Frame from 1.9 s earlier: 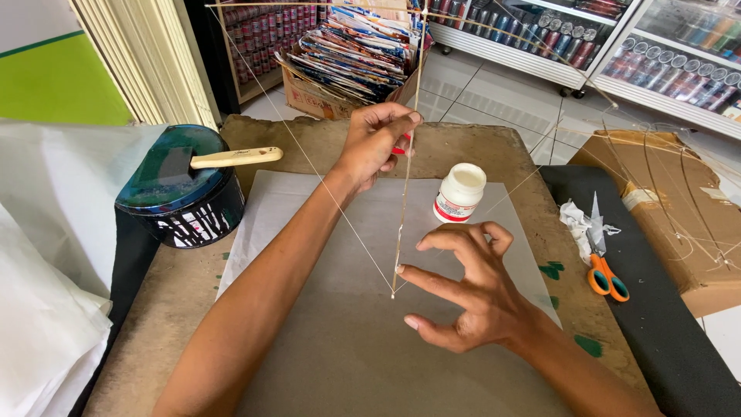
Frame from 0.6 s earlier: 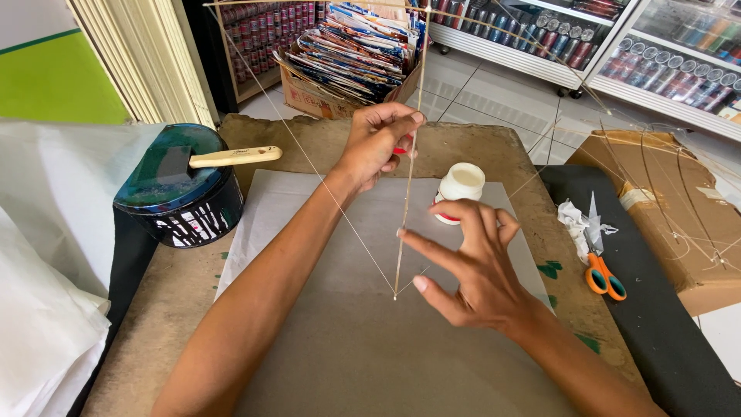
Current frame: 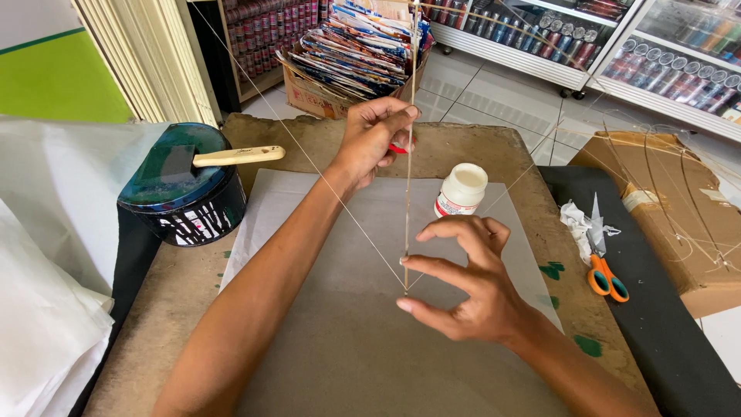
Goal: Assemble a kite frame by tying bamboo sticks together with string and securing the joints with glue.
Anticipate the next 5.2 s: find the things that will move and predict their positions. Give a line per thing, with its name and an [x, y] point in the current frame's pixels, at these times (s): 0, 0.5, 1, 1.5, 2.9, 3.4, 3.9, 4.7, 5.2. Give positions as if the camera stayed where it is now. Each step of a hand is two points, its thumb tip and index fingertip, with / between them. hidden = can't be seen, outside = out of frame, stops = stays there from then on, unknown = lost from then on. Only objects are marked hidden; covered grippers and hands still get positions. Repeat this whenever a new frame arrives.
right hand: [396, 300]/[404, 266] [396, 307]/[406, 219] [390, 293]/[402, 271] [392, 293]/[398, 262] [393, 289]/[404, 284] [394, 306]/[403, 293] [395, 299]/[404, 293] [403, 282]/[409, 289] [398, 285]/[405, 274]

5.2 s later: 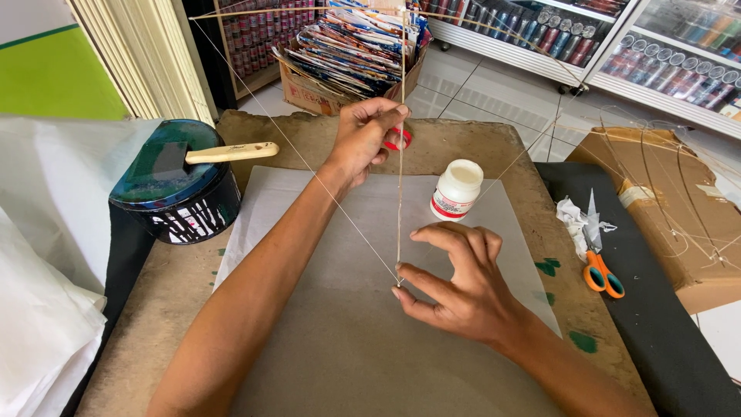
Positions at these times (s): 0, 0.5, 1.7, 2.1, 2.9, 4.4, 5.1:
bamboo and string kite frame: [402, 116] [402, 116] [407, 121] [391, 156] [387, 205] [381, 206] [338, 208]
left hand: [407, 109]/[407, 117] [406, 109]/[405, 119] [409, 116]/[413, 116] [392, 152]/[399, 155] [386, 207]/[393, 212] [381, 203]/[386, 208] [341, 209]/[344, 218]
right hand: [394, 282]/[401, 271] [397, 282]/[403, 276] [436, 281]/[436, 237] [525, 200]/[538, 181] [427, 183]/[445, 173] [472, 193]/[498, 161] [487, 188]/[523, 152]

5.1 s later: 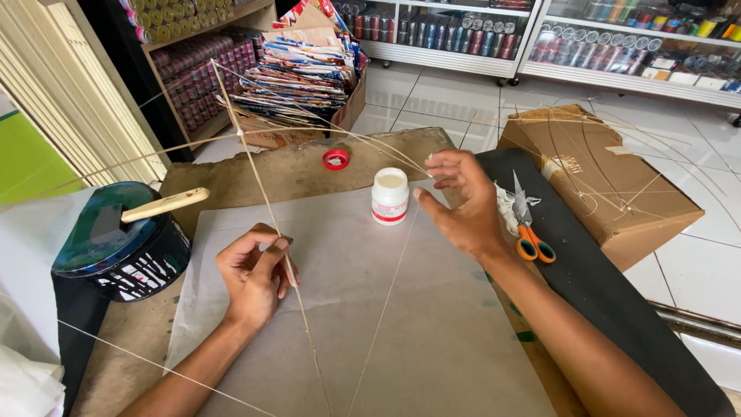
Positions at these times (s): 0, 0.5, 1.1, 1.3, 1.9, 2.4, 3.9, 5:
bamboo and string kite frame: [281, 241] [287, 247] [299, 262] [290, 267] [284, 269] [277, 267] [261, 260] [262, 262]
left hand: [285, 242]/[289, 250] [288, 243]/[291, 255] [316, 258]/[291, 251] [370, 194]/[374, 179] [395, 184]/[403, 184] [396, 179]/[401, 185] [387, 171]/[392, 183] [386, 175]/[393, 184]
right hand: [414, 195]/[437, 157] [432, 185]/[431, 167] [440, 184]/[441, 163] [435, 187]/[434, 170] [431, 191]/[428, 185] [426, 196]/[425, 189] [422, 209]/[427, 193] [414, 224]/[406, 189]

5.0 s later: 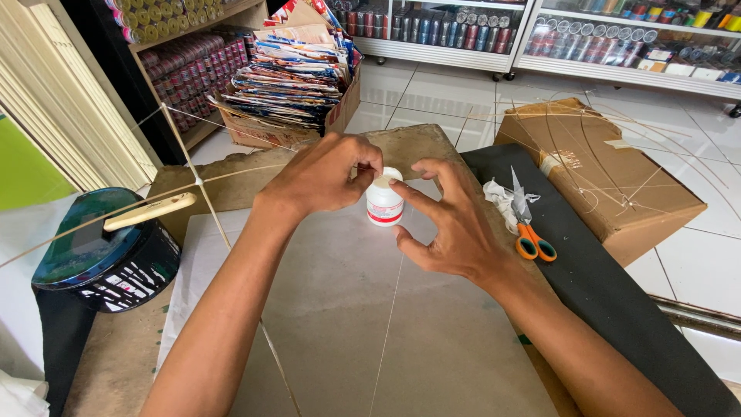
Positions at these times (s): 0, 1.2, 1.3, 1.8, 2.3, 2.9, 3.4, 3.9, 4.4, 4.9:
bamboo and string kite frame: [241, 272] [234, 273] [234, 274] [237, 276] [237, 277] [236, 278] [254, 283] [281, 290] [323, 256] [350, 256]
left hand: [372, 178]/[378, 187] [363, 176]/[370, 186] [362, 177]/[370, 186] [366, 177]/[375, 189] [367, 177]/[377, 189] [368, 177]/[379, 189] [382, 187]/[392, 195] [394, 198]/[405, 185] [270, 172]/[278, 155] [287, 173]/[296, 167]
right hand: [402, 229]/[392, 192] [406, 223]/[409, 198] [406, 224]/[410, 199] [405, 227]/[410, 209] [408, 223]/[412, 202] [409, 226]/[408, 202] [411, 211]/[413, 175] [415, 204]/[417, 171] [464, 190]/[469, 161] [451, 204]/[452, 156]

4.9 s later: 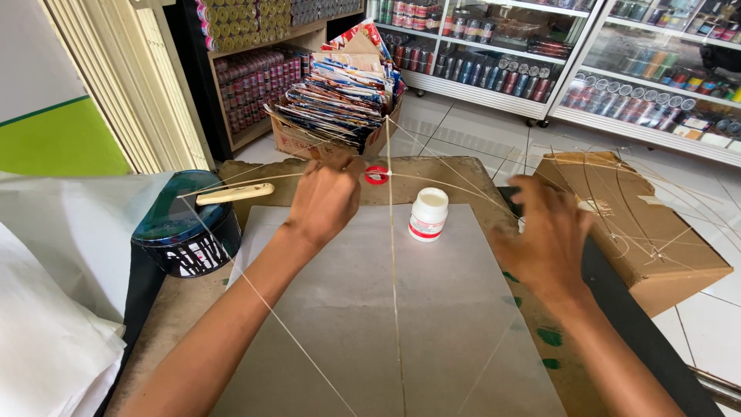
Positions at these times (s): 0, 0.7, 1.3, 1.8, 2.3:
bamboo and string kite frame: [394, 266] [430, 277] [459, 273] [463, 271] [468, 279]
left hand: [349, 181]/[358, 177] [387, 190]/[389, 186] [389, 211]/[383, 191] [359, 186]/[361, 179] [369, 196]/[370, 192]
right hand: [502, 231]/[509, 187] [408, 196]/[399, 169] [449, 199]/[438, 171] [450, 210]/[439, 186] [406, 224]/[413, 201]

